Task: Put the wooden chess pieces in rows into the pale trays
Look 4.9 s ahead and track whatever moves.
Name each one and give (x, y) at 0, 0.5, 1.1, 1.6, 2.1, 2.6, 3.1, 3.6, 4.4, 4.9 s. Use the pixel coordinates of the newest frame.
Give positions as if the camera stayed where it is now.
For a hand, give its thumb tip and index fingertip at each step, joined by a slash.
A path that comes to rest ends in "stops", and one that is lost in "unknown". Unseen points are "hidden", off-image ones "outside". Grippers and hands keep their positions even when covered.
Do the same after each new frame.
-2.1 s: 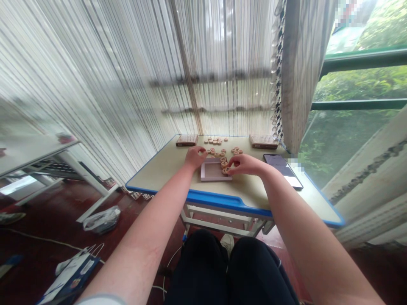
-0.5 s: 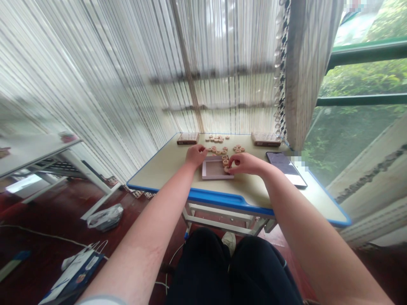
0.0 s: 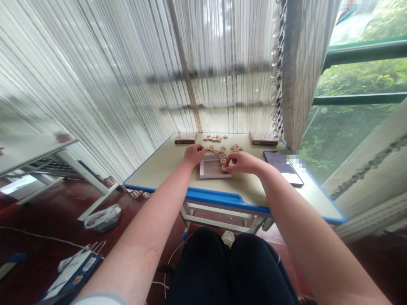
round wooden chess piece: hidden hidden hidden hidden hidden (233, 155) (231, 150) (216, 166) (213, 170) (214, 169)
right hand: (226, 170)/(227, 167) (226, 170)/(227, 165) (234, 154)/(234, 152) (241, 147)/(241, 144) (232, 151)/(230, 151) (232, 155)/(231, 154) (228, 149)/(226, 148) (215, 166)/(213, 165) (214, 169)/(212, 170) (213, 170)/(213, 169)

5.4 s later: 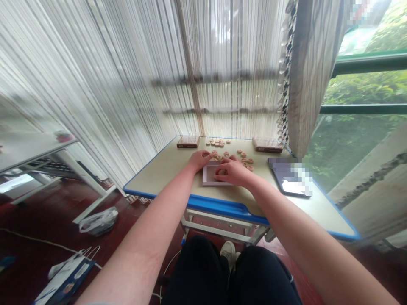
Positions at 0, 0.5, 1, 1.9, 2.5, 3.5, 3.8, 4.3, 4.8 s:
round wooden chess piece: (218, 176) (221, 178) (226, 178) (228, 177) stops
right hand: (217, 176)/(216, 175) (222, 175)/(217, 178) (231, 172)/(222, 177) (230, 174)/(223, 180) (234, 164)/(226, 168) (235, 166)/(235, 164) (236, 165)/(235, 162) (232, 181)/(229, 176) (231, 181)/(229, 176)

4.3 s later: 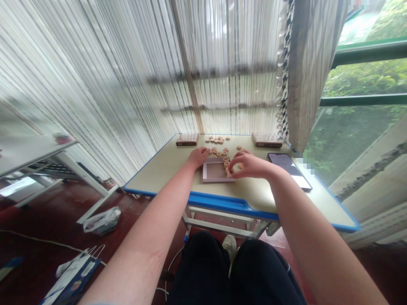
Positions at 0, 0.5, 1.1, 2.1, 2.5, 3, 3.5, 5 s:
left hand: (210, 149)/(210, 152) (211, 149)/(210, 151) (208, 150)/(210, 151) (199, 154)/(205, 148) (200, 154)/(206, 150) (202, 153)/(207, 149) (206, 138)/(209, 137) (211, 139)/(212, 137)
right hand: (232, 176)/(229, 171) (232, 177)/(229, 172) (244, 155)/(241, 152) (245, 156)/(245, 151) (249, 157)/(248, 152) (245, 156)/(245, 152) (240, 151)/(241, 151) (216, 141)/(215, 139)

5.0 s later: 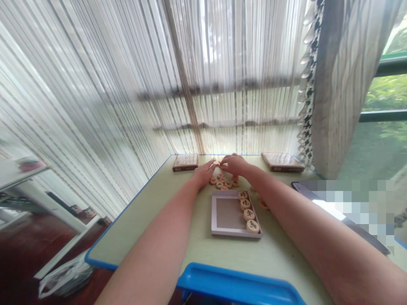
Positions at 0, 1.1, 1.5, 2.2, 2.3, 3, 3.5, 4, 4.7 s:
round wooden chess piece: hidden hidden hidden (230, 159) (231, 158) (254, 165) (240, 182) (227, 199) (232, 197)
left hand: (215, 165)/(215, 160) (216, 164)/(215, 162) (211, 168)/(211, 166) (209, 167)/(211, 165) (209, 167)/(211, 165) (207, 170)/(208, 166) (217, 171)/(217, 169) (224, 179)/(229, 179) (222, 181)/(227, 180)
right hand: (221, 167)/(220, 164) (222, 166)/(218, 163) (224, 163)/(221, 159) (229, 165)/(229, 163) (229, 165)/(228, 160) (254, 169)/(251, 162) (242, 189)/(239, 181) (229, 209)/(228, 203) (234, 200)/(230, 198)

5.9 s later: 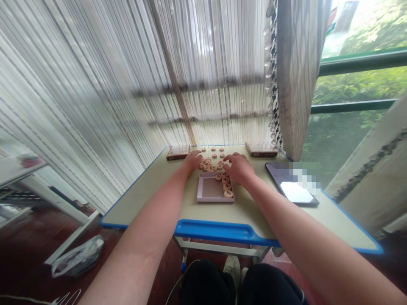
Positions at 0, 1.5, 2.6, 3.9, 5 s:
left hand: (200, 155)/(202, 153) (201, 164)/(204, 162) (200, 165)/(202, 162) (202, 166)/(203, 163) (217, 177)/(216, 172)
right hand: (226, 164)/(224, 161) (234, 167)/(234, 165) (234, 167)/(233, 166) (234, 166)/(234, 164) (232, 160)/(230, 154)

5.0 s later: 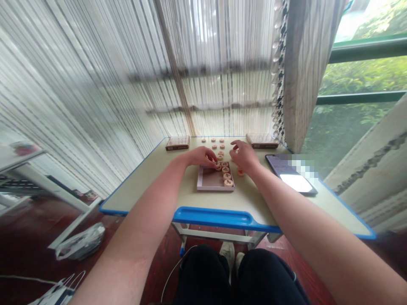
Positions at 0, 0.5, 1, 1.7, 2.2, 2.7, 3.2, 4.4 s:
left hand: (217, 166)/(216, 162) (219, 168)/(219, 162) (219, 169)/(219, 162) (219, 169)/(219, 163) (219, 169)/(219, 163) (219, 168)/(219, 163) (219, 168)/(220, 163) (201, 147)/(204, 143)
right hand: (233, 150)/(231, 144) (232, 150)/(229, 146) (226, 154)/(225, 155) (225, 162)/(225, 161) (226, 161)/(226, 162) (225, 162)/(225, 162) (225, 162)/(224, 162) (235, 154)/(234, 150)

